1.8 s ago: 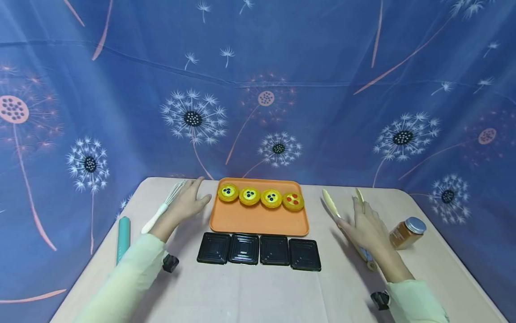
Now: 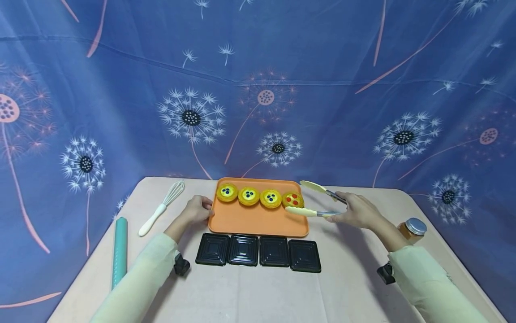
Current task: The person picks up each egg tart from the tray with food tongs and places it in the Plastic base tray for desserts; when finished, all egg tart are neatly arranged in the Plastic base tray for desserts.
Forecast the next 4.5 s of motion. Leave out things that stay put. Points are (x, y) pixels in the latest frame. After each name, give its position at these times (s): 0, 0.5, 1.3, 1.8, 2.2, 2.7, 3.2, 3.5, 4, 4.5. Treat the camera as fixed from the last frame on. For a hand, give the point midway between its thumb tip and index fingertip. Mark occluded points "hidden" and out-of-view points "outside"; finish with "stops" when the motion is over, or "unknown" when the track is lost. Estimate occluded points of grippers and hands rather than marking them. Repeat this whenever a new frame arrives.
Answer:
cream-tipped metal food tongs: (333, 205) (328, 203) (330, 198) (340, 208) (353, 226) (357, 246) (351, 256) (351, 256) (353, 256) (355, 240)
egg tart with red berries: (293, 201) (293, 201) (296, 195) (300, 201) (307, 221) (310, 241) (307, 252) stops
right hand: (337, 207) (331, 205) (336, 201) (345, 209) (358, 229) (362, 250) (357, 259) (357, 260) (357, 258) (358, 240)

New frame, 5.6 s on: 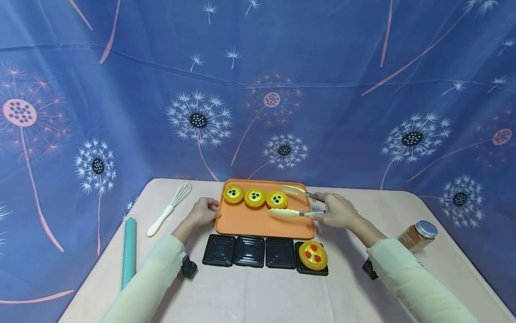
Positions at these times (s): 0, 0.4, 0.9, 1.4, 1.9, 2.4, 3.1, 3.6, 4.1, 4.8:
cream-tipped metal food tongs: (313, 205) (310, 204) (311, 202) (318, 201) (325, 213) (328, 229) (325, 246) (323, 246) (323, 247) (328, 221)
egg tart with blueberries: (277, 200) (277, 200) (277, 198) (281, 195) (283, 209) (282, 226) (281, 247) stops
right hand: (318, 205) (315, 205) (316, 204) (324, 202) (330, 215) (333, 233) (331, 249) (328, 249) (328, 250) (332, 221)

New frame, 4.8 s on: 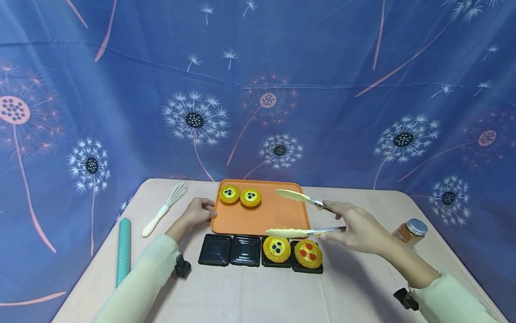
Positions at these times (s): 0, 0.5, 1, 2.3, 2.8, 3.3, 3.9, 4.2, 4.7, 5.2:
cream-tipped metal food tongs: (323, 219) (302, 199) (282, 200) (287, 194) (294, 197) (294, 210) (284, 229) (282, 233) stops
egg tart with blueberries: (251, 197) (251, 197) (251, 197) (257, 192) (259, 197) (255, 212) (246, 235) (246, 241) (247, 245) (246, 246)
right hand: (327, 220) (306, 199) (287, 201) (292, 195) (298, 200) (298, 214) (287, 232) (287, 237) (285, 241) (285, 241)

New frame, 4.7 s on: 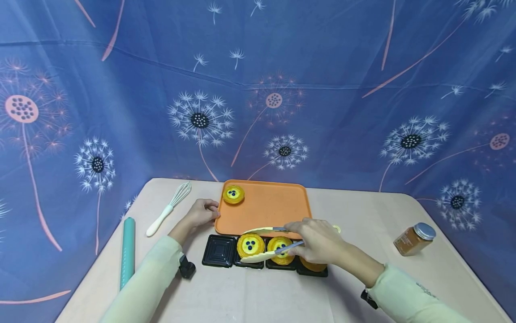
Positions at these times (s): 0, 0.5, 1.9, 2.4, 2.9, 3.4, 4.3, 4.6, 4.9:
cream-tipped metal food tongs: (285, 239) (286, 239) (279, 193) (265, 196) (262, 196) (263, 188) (267, 201) (267, 211) (264, 221)
egg tart with blueberries: (234, 194) (234, 194) (234, 194) (234, 194) (233, 194) (233, 186) (230, 202) (226, 213) (222, 225)
right hand: (290, 243) (290, 243) (283, 194) (267, 200) (265, 198) (266, 189) (271, 205) (270, 215) (267, 226)

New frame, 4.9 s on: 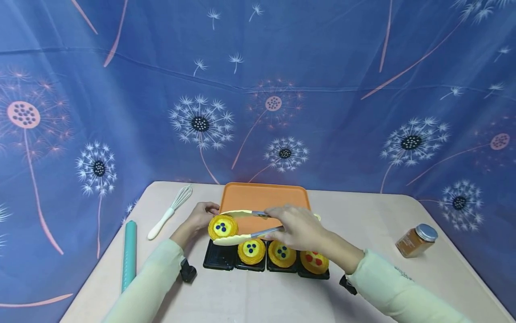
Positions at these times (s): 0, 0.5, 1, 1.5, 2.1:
cream-tipped metal food tongs: (264, 223) (257, 237) (255, 238) (256, 241) (306, 227)
egg tart with blueberries: (223, 228) (219, 245) (219, 249) stops
right hand: (268, 228) (261, 241) (258, 244) (259, 244) (307, 230)

